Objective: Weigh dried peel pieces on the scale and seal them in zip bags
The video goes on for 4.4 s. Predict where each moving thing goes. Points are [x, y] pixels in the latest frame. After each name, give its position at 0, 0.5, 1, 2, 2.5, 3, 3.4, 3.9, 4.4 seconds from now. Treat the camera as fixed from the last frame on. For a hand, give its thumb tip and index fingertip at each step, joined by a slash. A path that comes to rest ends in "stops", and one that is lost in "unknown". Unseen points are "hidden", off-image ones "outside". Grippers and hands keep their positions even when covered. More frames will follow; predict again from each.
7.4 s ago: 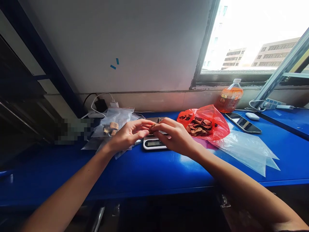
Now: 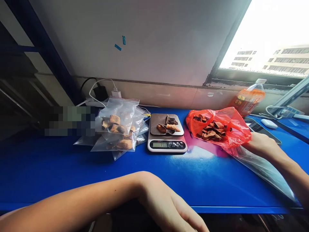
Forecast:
clear zip bag: [268, 169] [265, 156] [260, 140] [281, 158] stops
left hand: outside [202, 220]/[220, 219] [167, 133]/[168, 132] unknown

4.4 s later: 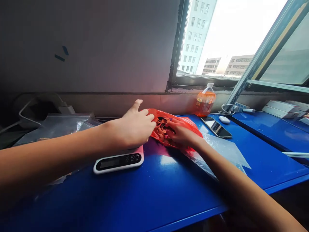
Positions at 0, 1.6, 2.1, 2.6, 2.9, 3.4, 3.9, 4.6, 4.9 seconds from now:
red plastic bag of dried peel: [174, 130] [173, 136] [171, 137] [170, 139] stops
left hand: [145, 131]/[147, 133] [134, 141]/[138, 153] [134, 148]/[135, 152] [100, 153]/[112, 150] [95, 162]/[104, 162] [90, 163]/[100, 163] [90, 166]/[101, 167] [98, 168]/[107, 170] [96, 167]/[105, 171]

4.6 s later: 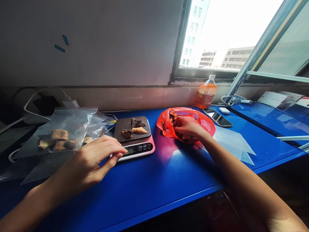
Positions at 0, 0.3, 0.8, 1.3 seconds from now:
right hand: [177, 128]/[177, 128] [181, 124]/[179, 124] [187, 117]/[185, 117] [176, 120]/[175, 124]

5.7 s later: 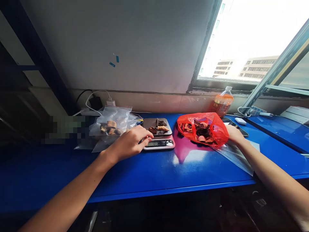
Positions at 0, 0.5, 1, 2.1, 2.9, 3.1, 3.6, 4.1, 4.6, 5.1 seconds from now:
clear zip bag: [241, 151] [223, 150] [182, 146] [161, 160] [168, 163] [167, 163] [157, 167] [176, 171] [172, 174] [171, 175]
left hand: [150, 139]/[153, 139] [149, 138]/[152, 138] [150, 112]/[160, 104] [156, 145]/[158, 150] [163, 154]/[165, 158] [163, 151]/[160, 157] [159, 150]/[159, 155] [162, 170]/[163, 178] [164, 165]/[168, 173] [162, 161]/[165, 168]

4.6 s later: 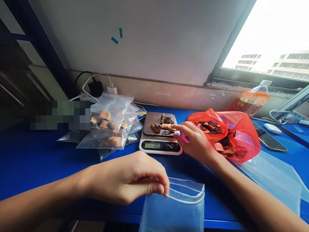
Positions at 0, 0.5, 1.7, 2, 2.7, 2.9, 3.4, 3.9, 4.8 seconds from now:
clear zip bag: [174, 209] [172, 209] [167, 218] [167, 220] [159, 207] [151, 207] [152, 217] [139, 209] [149, 212]
long tan peel piece: [168, 127] [168, 127] [168, 127] [169, 131] [169, 130] [173, 151] [165, 185] outside outside
rounded brown peel piece: [155, 128] [155, 128] [155, 128] [155, 128] [155, 128] [155, 128] [155, 128] [163, 150] [150, 221]
small dark peel sliver: [168, 133] [172, 134] [170, 218] hidden hidden hidden hidden hidden hidden
left hand: [163, 190]/[167, 206] [161, 182]/[164, 194] [162, 186]/[162, 194] [162, 188]/[163, 196] [153, 161]/[154, 169] [153, 158]/[152, 164] [154, 168]/[154, 176] [151, 150]/[150, 156] [154, 153]/[152, 157]
right hand: [176, 134]/[169, 128] [179, 135]/[174, 138] [174, 141]/[168, 129] [176, 138]/[167, 132] [174, 134]/[169, 134] [176, 149]/[171, 146] [155, 129]/[157, 127] [162, 155]/[165, 152] [176, 125]/[172, 127]

